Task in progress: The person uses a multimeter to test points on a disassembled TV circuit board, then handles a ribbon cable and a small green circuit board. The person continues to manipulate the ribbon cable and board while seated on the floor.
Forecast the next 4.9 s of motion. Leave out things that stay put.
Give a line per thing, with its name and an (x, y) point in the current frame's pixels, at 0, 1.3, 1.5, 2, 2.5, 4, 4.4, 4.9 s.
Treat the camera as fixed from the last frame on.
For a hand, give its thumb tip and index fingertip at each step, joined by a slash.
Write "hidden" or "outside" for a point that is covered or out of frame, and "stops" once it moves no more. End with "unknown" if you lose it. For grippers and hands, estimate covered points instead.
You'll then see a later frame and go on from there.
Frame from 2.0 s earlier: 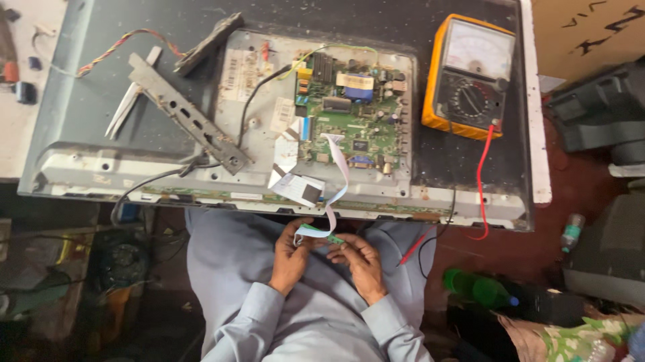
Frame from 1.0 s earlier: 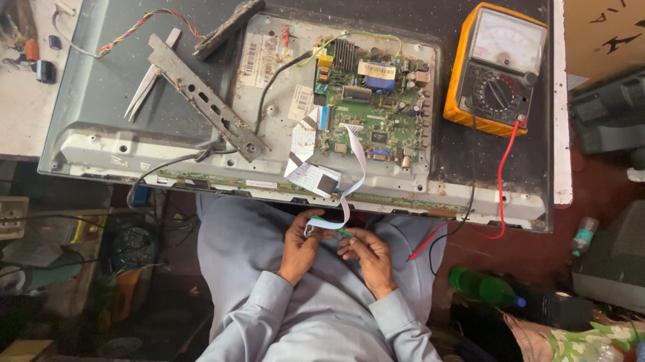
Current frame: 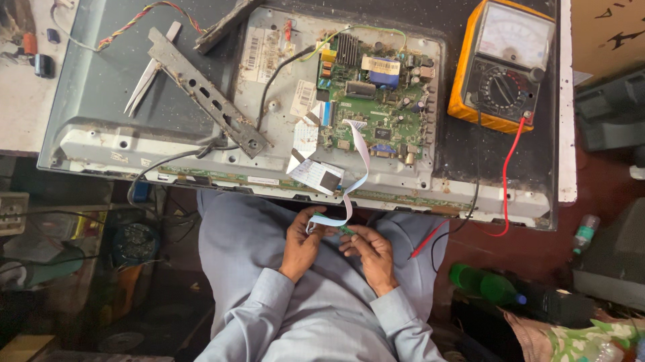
small green circuit board with ribbon cable: (334, 224) (333, 226) (337, 227) (318, 248) (315, 248) (311, 244) (309, 248) (306, 247)
left hand: (321, 225)/(323, 208) (320, 226)/(322, 210) (326, 230)/(325, 211) (306, 255)/(304, 233) (298, 248)/(299, 232) (293, 247)/(294, 232) stops
right hand: (354, 236)/(348, 228) (354, 237)/(347, 230) (358, 236)/(351, 229) (334, 252)/(326, 246) (330, 252)/(321, 247) (332, 250)/(325, 245) (331, 254)/(325, 249) (328, 256)/(322, 250)

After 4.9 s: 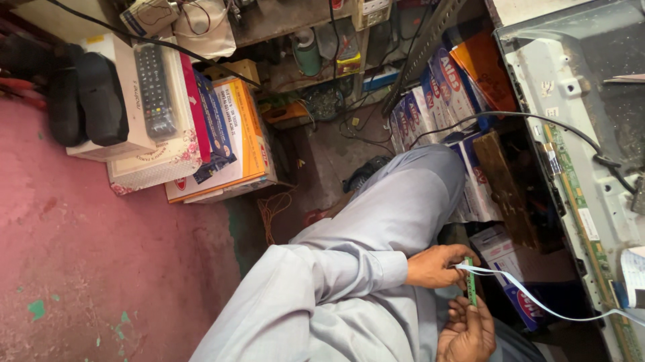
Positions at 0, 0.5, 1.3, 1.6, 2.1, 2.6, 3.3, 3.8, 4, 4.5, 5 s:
small green circuit board with ribbon cable: (471, 282) (471, 282) (470, 282) (473, 282) (483, 286) (486, 277) (485, 277) (485, 278) (487, 279) (492, 282) (499, 283)
left hand: (464, 272)/(478, 264) (465, 272)/(479, 264) (465, 273)/(478, 264) (466, 273)/(480, 264) (476, 283)/(488, 266) (476, 269)/(493, 259) (473, 269)/(493, 260) (478, 269)/(492, 261) (479, 270)/(491, 263) (484, 270)/(493, 263) (495, 269)/(504, 266)
right hand: (472, 305)/(472, 295) (473, 306)/(473, 295) (473, 306)/(472, 293) (475, 306)/(477, 296) (489, 310)/(491, 299) (494, 305)/(495, 293) (492, 306)/(493, 294) (493, 307)/(493, 295) (494, 307)/(494, 295) (500, 320)/(499, 301) (506, 315)/(507, 302)

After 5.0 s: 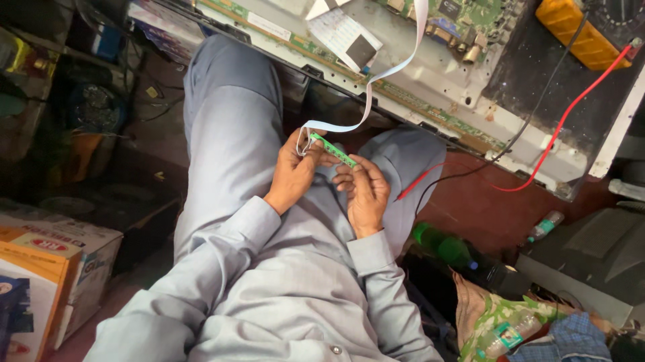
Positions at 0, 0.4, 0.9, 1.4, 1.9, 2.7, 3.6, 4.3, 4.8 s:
small green circuit board with ribbon cable: (334, 150) (334, 151) (331, 150) (337, 157) (330, 152) (328, 151) (332, 151) (318, 154) (322, 152)
left hand: (319, 142)/(323, 134) (321, 144)/(324, 138) (322, 146)/(326, 139) (327, 153)/(324, 143) (320, 148)/(318, 141) (316, 145)/(317, 138) (319, 143)/(322, 138) (312, 150)/(310, 142) (313, 147)/(311, 136)
right hand: (358, 167)/(352, 157) (360, 168)/(352, 158) (352, 165)/(348, 156) (347, 166)/(345, 158) (352, 166)/(343, 153) (353, 166)/(342, 154) (352, 165)/(344, 154) (337, 169)/(332, 158) (344, 166)/(334, 153)

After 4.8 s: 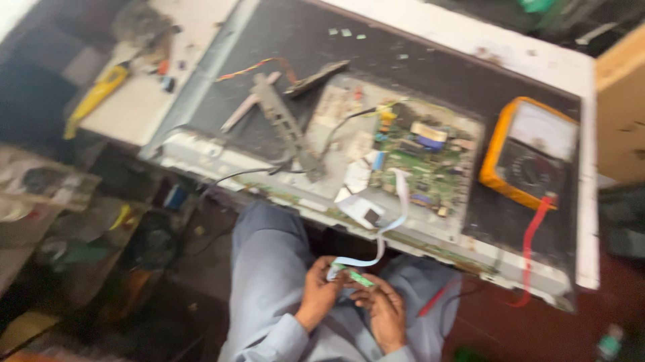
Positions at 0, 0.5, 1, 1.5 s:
small green circuit board with ribbon cable: (354, 275) (353, 268) (350, 263) (354, 258)
left hand: (346, 271)/(343, 262) (346, 265)/(345, 255) (344, 261)/(342, 250) (351, 271)/(350, 250)
right hand: (374, 286)/(364, 275) (373, 279)/(364, 269) (377, 280)/(375, 268) (393, 292)/(390, 284)

